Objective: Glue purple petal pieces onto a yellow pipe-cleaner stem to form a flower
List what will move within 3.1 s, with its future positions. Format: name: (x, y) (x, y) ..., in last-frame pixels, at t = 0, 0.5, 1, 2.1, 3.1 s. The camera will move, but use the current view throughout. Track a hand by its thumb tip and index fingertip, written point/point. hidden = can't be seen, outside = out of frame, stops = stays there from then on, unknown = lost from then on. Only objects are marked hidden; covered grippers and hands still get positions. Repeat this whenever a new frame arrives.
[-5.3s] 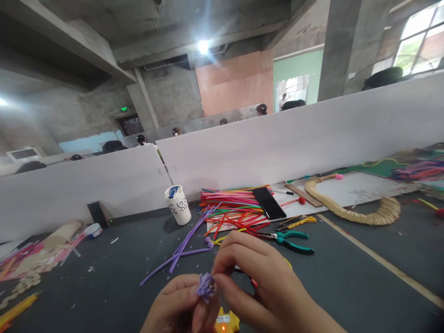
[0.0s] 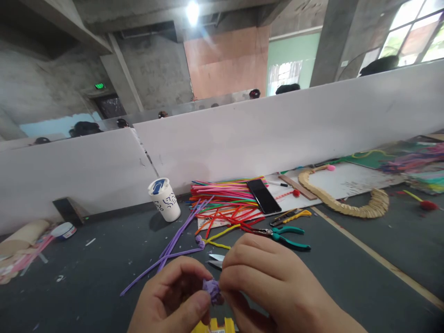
purple pipe-cleaner flower on yellow stem: (212, 291) (208, 285) (197, 288) outside (167, 304)
yellow hot glue gun: (216, 327) (216, 327) (216, 327) (216, 327) outside
small purple petal piece: hidden hidden (222, 268) (209, 292) hidden
right hand: (223, 278)/(221, 305) (224, 280)/(218, 298) (232, 264)/(229, 276) (219, 290)/(214, 307) outside

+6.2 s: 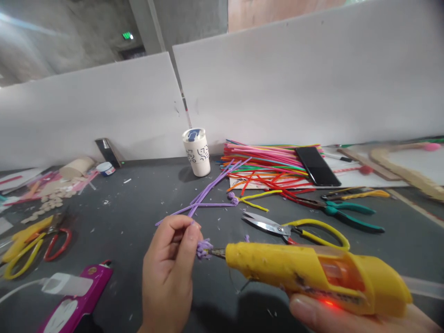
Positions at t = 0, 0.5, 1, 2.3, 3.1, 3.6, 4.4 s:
purple pipe-cleaner flower on yellow stem: (204, 250) (206, 247) (204, 241) (205, 298) (212, 267) (217, 267) (217, 264)
yellow hot glue gun: hidden hidden (297, 315) (271, 288) stops
small purple petal piece: hidden hidden hidden (211, 252) (229, 284) hidden hidden
left hand: (194, 221)/(199, 230) (193, 226)/(200, 232) (195, 219)/(198, 226) (214, 253)/(213, 266) (212, 233)/(215, 258) (214, 235)/(219, 260) (213, 233)/(220, 256)

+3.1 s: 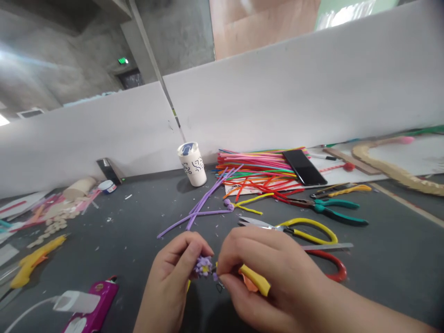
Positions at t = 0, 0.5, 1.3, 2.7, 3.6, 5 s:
purple pipe-cleaner flower on yellow stem: (204, 266) (208, 266) (209, 264) (212, 259) (215, 255) (216, 250)
left hand: (203, 237)/(207, 260) (205, 239)/(211, 261) (205, 238)/(212, 258) (215, 262)/(217, 246) (207, 259)/(214, 252) (211, 257)/(217, 245)
right hand: (230, 267)/(228, 286) (223, 260)/(218, 275) (225, 264)/(220, 277) (230, 256)/(222, 268) (233, 257)/(227, 265) (233, 251)/(227, 261)

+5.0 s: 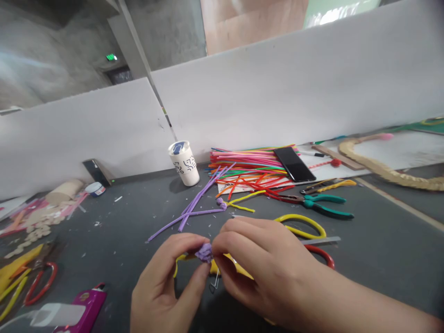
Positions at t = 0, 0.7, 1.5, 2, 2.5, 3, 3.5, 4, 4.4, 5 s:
purple pipe-cleaner flower on yellow stem: (205, 253) (205, 252) (206, 254) (207, 252) (207, 252) (207, 252) (207, 252) (195, 260) (202, 275) (205, 276)
left hand: (200, 259)/(205, 247) (201, 259)/(207, 247) (199, 261)/(207, 246) (202, 261)/(209, 246) (200, 261)/(208, 246) (203, 259)/(208, 247) (202, 259)/(209, 245) (197, 264)/(195, 245) (207, 277)/(202, 255) (209, 277)/(208, 259)
right hand: (221, 253)/(216, 264) (222, 246)/(216, 262) (220, 249)/(218, 261) (223, 251)/(220, 265) (224, 248)/(221, 261) (223, 249)/(217, 262) (222, 249)/(218, 264) (223, 254)/(219, 268) (219, 276)/(214, 287) (230, 274)/(226, 295)

